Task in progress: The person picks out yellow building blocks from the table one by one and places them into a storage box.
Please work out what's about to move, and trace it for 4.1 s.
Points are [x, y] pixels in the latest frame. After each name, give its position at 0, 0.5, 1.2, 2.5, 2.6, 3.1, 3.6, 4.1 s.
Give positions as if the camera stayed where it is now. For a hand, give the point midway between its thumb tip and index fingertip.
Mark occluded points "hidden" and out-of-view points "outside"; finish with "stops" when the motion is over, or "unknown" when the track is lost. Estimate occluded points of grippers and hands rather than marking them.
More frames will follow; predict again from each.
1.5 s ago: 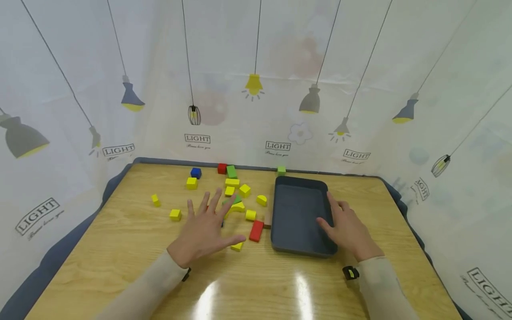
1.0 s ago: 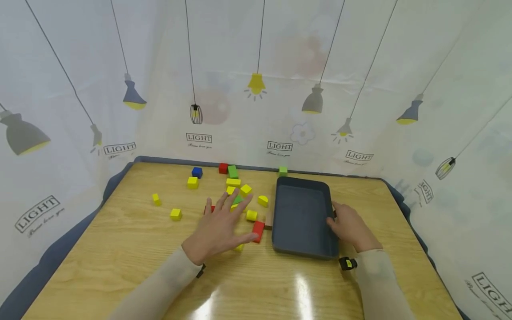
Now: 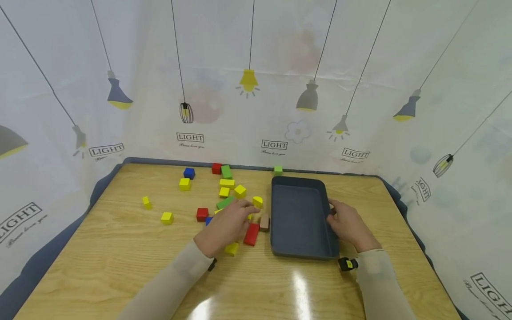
yellow cylinder block: [250, 217] [249, 219] [255, 213] [317, 235] [320, 238] [322, 242] stops
left hand: [255, 215] [253, 220] [261, 214] [318, 234] [321, 236] [321, 236] [293, 221] [265, 222]

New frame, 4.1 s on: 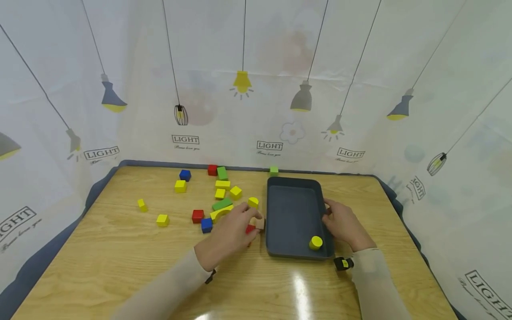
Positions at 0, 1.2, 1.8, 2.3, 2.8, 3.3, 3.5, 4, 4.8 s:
yellow cube block: hidden [227, 249] [233, 244] [247, 236] [266, 231] [283, 232] [291, 233] [300, 237] [303, 245]
left hand: [260, 222] [233, 247] [240, 242] [252, 235] [271, 231] [287, 231] [295, 233] [303, 236] [301, 233]

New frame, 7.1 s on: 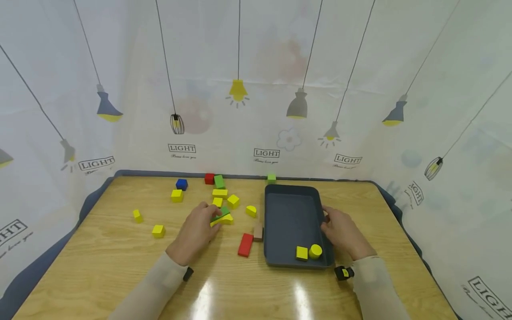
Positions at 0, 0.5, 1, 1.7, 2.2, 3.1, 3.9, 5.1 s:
yellow arch block: [222, 220] [223, 221] [224, 220] [228, 218] [237, 218] [269, 223] [291, 235] [291, 244]
left hand: [224, 218] [224, 219] [224, 219] [228, 218] [237, 218] [267, 223] [287, 233] [262, 210]

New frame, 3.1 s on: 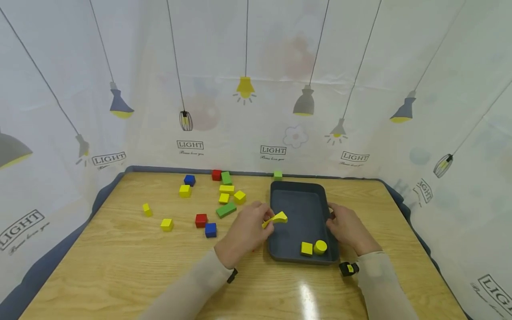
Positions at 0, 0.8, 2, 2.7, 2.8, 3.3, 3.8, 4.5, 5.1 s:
yellow arch block: [275, 219] [296, 231] [297, 240] stops
yellow cube block: [240, 196] [240, 196] [240, 196] [240, 196] [240, 196] [243, 200] [242, 201] [245, 198] [253, 200]
left hand: [273, 219] [292, 229] [268, 206] [248, 197] [248, 197] [246, 199] [246, 200] [250, 198] [258, 200]

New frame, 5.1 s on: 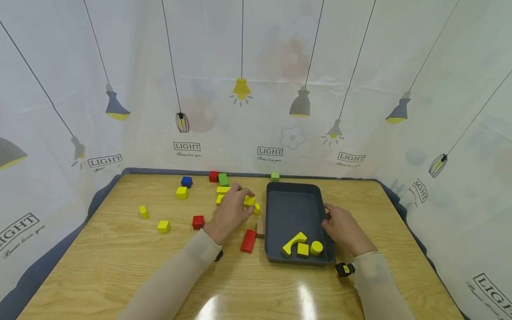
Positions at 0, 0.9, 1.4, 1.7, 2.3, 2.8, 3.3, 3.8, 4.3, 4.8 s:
yellow cube block: [250, 201] [269, 209] [277, 217] [280, 223] [282, 232] stops
left hand: [255, 201] [275, 209] [282, 217] [284, 223] [286, 231] [286, 226] [281, 213] [268, 201] [261, 200] [261, 207]

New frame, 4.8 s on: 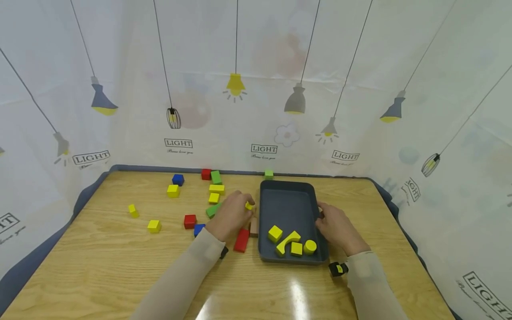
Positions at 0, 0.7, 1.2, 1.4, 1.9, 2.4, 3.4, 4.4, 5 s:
yellow half-round block: [250, 206] [248, 206] [249, 202] [253, 201] [263, 215] [268, 239] [267, 245] stops
left hand: [254, 206] [253, 207] [255, 203] [258, 202] [268, 217] [272, 240] [266, 239] [197, 214] [166, 220]

